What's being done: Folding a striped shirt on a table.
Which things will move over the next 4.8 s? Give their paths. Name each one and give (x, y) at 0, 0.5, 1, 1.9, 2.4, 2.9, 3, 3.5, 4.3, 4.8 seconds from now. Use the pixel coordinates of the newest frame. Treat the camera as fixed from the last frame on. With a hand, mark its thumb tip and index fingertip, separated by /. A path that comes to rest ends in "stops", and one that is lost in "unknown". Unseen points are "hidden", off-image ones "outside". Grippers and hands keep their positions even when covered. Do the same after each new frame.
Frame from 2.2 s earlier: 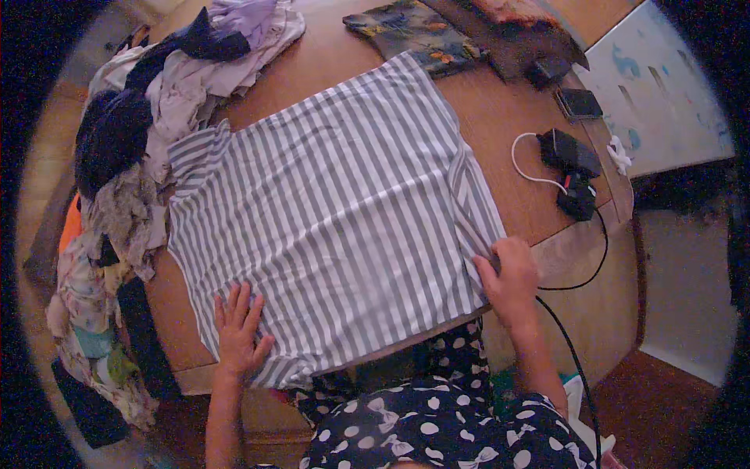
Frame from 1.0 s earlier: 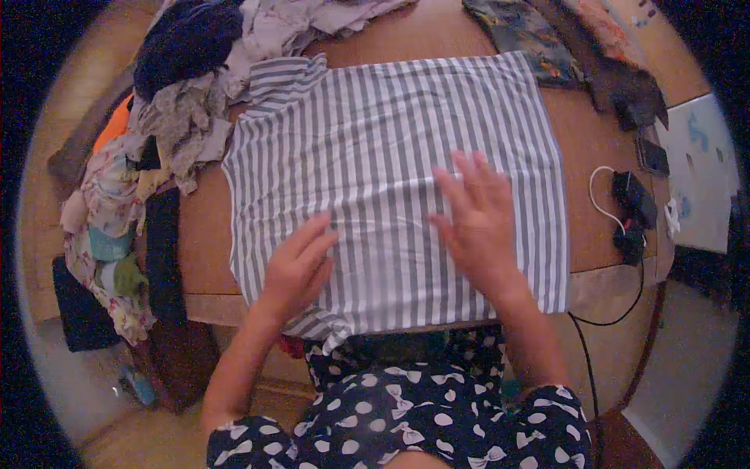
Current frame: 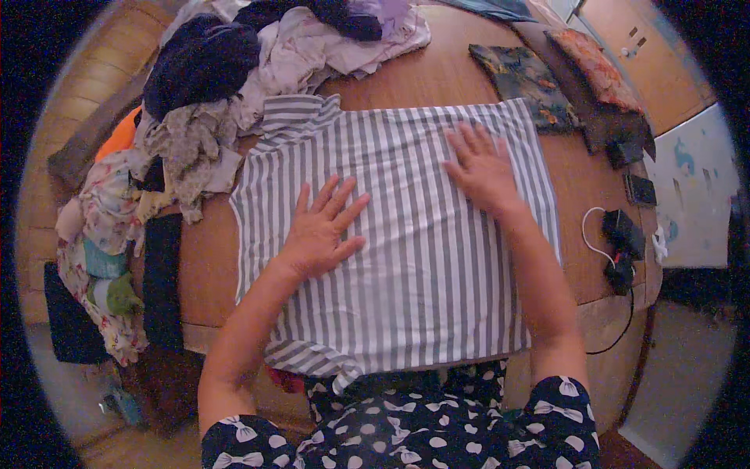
grey and white striped shirt: (398, 234) (398, 233) (381, 243) (385, 239) (381, 241) (374, 246) (384, 244) (381, 253) (388, 243) (411, 247)
left hand: (359, 239)/(363, 197) (364, 243)/(366, 199) (344, 279)/(347, 241) (248, 313)/(244, 309) (280, 354)/(271, 336) (281, 367)/(243, 347) (287, 371)/(250, 351) (258, 364)/(256, 350) (325, 343)/(347, 314) (292, 353)/(298, 343)
right hand: (449, 163)/(455, 132) (359, 163)/(355, 131) (362, 192)/(353, 158) (329, 321)/(304, 287) (307, 253)/(288, 224) (338, 325)/(311, 286) (352, 377)/(317, 345) (359, 384)/(339, 373) (360, 357)/(348, 330) (540, 351)/(534, 340)

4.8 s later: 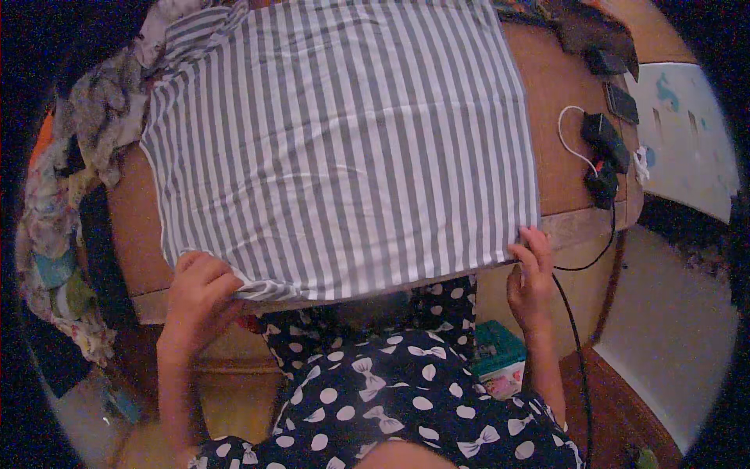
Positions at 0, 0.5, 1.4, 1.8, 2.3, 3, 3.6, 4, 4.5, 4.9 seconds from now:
grey and white striped shirt: (346, 147) (344, 143) (343, 144) (344, 121) (344, 116) (289, 126) (291, 118) (281, 125) stops
left hand: (231, 301)/(233, 289) (222, 315)/(218, 305) (213, 311)/(211, 301) (195, 197)/(190, 182) (201, 190)/(195, 176) (224, 156)/(220, 153) (190, 205)/(178, 188) (194, 257)/(191, 247) (188, 263)/(190, 257) (184, 249)/(176, 242)
right hand: (518, 265)/(511, 253) (519, 258)/(519, 254) (530, 243)/(528, 240) (544, 147)/(542, 137) (532, 155)/(531, 144) (323, 170)/(301, 121) (239, 156)/(245, 143) (250, 158)/(242, 145) (239, 162)/(214, 141) (242, 166)/(210, 163)

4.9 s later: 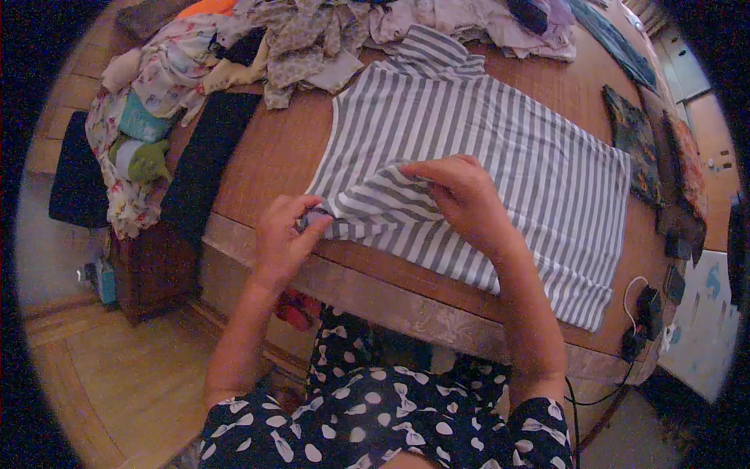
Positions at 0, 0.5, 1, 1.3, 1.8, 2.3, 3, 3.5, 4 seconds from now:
left hand: (319, 216)/(314, 205) (319, 220)/(323, 205) (325, 212)/(329, 184) (321, 204)/(321, 178) (322, 235)/(328, 207) (309, 257)/(323, 241) (326, 209)/(325, 205) (327, 218)/(328, 188) (322, 206)/(319, 204)
right hand: (428, 194)/(407, 172) (436, 230)/(418, 198) (429, 187)/(413, 154) (429, 187)/(415, 153) (444, 215)/(423, 187) (440, 277)/(429, 260) (438, 195)/(439, 180) (442, 213)/(421, 189) (454, 238)/(428, 220)

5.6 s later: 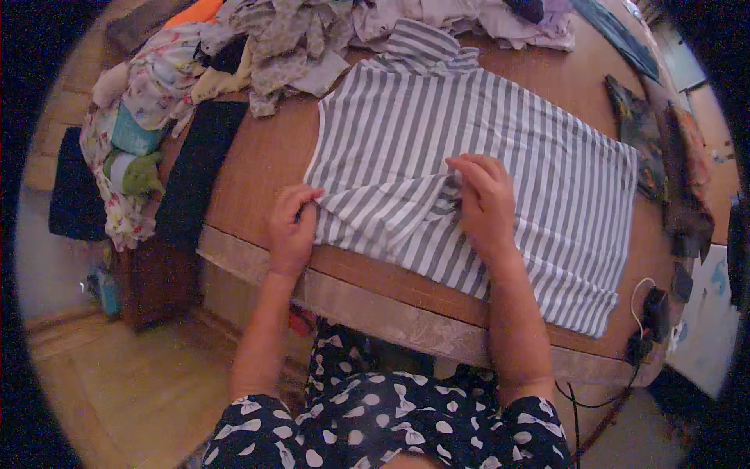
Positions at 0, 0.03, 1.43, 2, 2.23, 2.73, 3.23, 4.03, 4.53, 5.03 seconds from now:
left hand: (310, 203)/(317, 194) (309, 202)/(315, 193) (309, 232)/(306, 223) (371, 221)/(373, 177) (398, 231)/(387, 179) (408, 214)/(405, 166) (381, 73)/(385, 63) (410, 83)/(412, 70) (396, 71)/(392, 58) (382, 73)/(383, 54)
right hand: (457, 187)/(450, 164) (455, 187)/(449, 162) (403, 227)/(404, 217) (396, 257)/(383, 230) (395, 256)/(383, 235) (466, 187)/(456, 169) (465, 190)/(455, 172) (420, 42)/(421, 24) (410, 83)/(409, 67) (616, 154)/(614, 133)

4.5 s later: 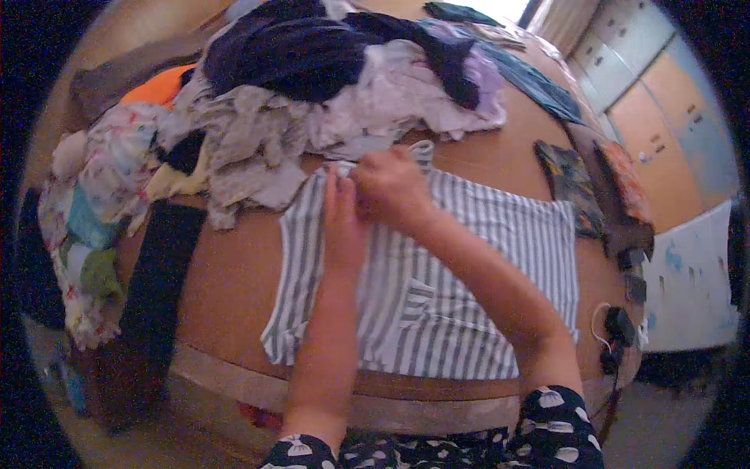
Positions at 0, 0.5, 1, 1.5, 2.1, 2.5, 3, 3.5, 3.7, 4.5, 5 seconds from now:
grey and white striped shirt: (428, 276) (444, 278) (455, 282) (452, 298) (455, 299) (456, 301) (444, 300) (440, 297) (434, 296) (420, 294) (412, 294)
left hand: (349, 182)/(341, 164) (335, 183)/(335, 162) (313, 193)/(313, 168) (316, 204)/(321, 185) (313, 192)/(320, 173) (314, 193)/(322, 174) (320, 195)/(328, 178) (318, 190)/(337, 178) (286, 202)/(315, 192) (339, 278)/(401, 227) (401, 290)/(457, 262)
right hand: (361, 190)/(360, 175) (550, 207)/(545, 189) (580, 226)/(580, 222) (571, 270)/(569, 264) (572, 279)/(566, 270) (572, 276)/(567, 269) (472, 265)/(478, 244) (401, 239)/(403, 209) (405, 262)/(394, 248) (338, 238)/(333, 225) (312, 198)/(321, 186)

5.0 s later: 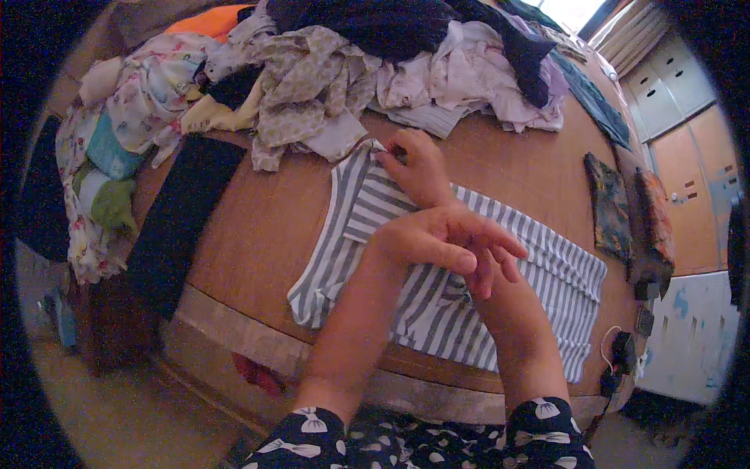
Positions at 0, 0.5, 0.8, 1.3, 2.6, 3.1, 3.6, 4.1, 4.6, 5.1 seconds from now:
grey and white striped shirt: (455, 276) (458, 280) (461, 276) (465, 274) (466, 276) (475, 283) stops
left hand: (470, 269)/(521, 253) (362, 140)/(372, 131) (387, 142)/(397, 137) (390, 131)/(400, 120) (330, 313)/(320, 291) (337, 313)/(332, 289) (391, 268)/(401, 261) (374, 253)/(371, 231) (358, 241)/(354, 221) (342, 289)/(354, 237)
right hand: (374, 158)/(384, 147) (432, 158)/(427, 149) (463, 208)/(457, 184) (455, 278)/(468, 267) (450, 233)/(454, 226) (442, 283)/(442, 270) (459, 291)/(453, 258) (449, 265)/(450, 242) stops

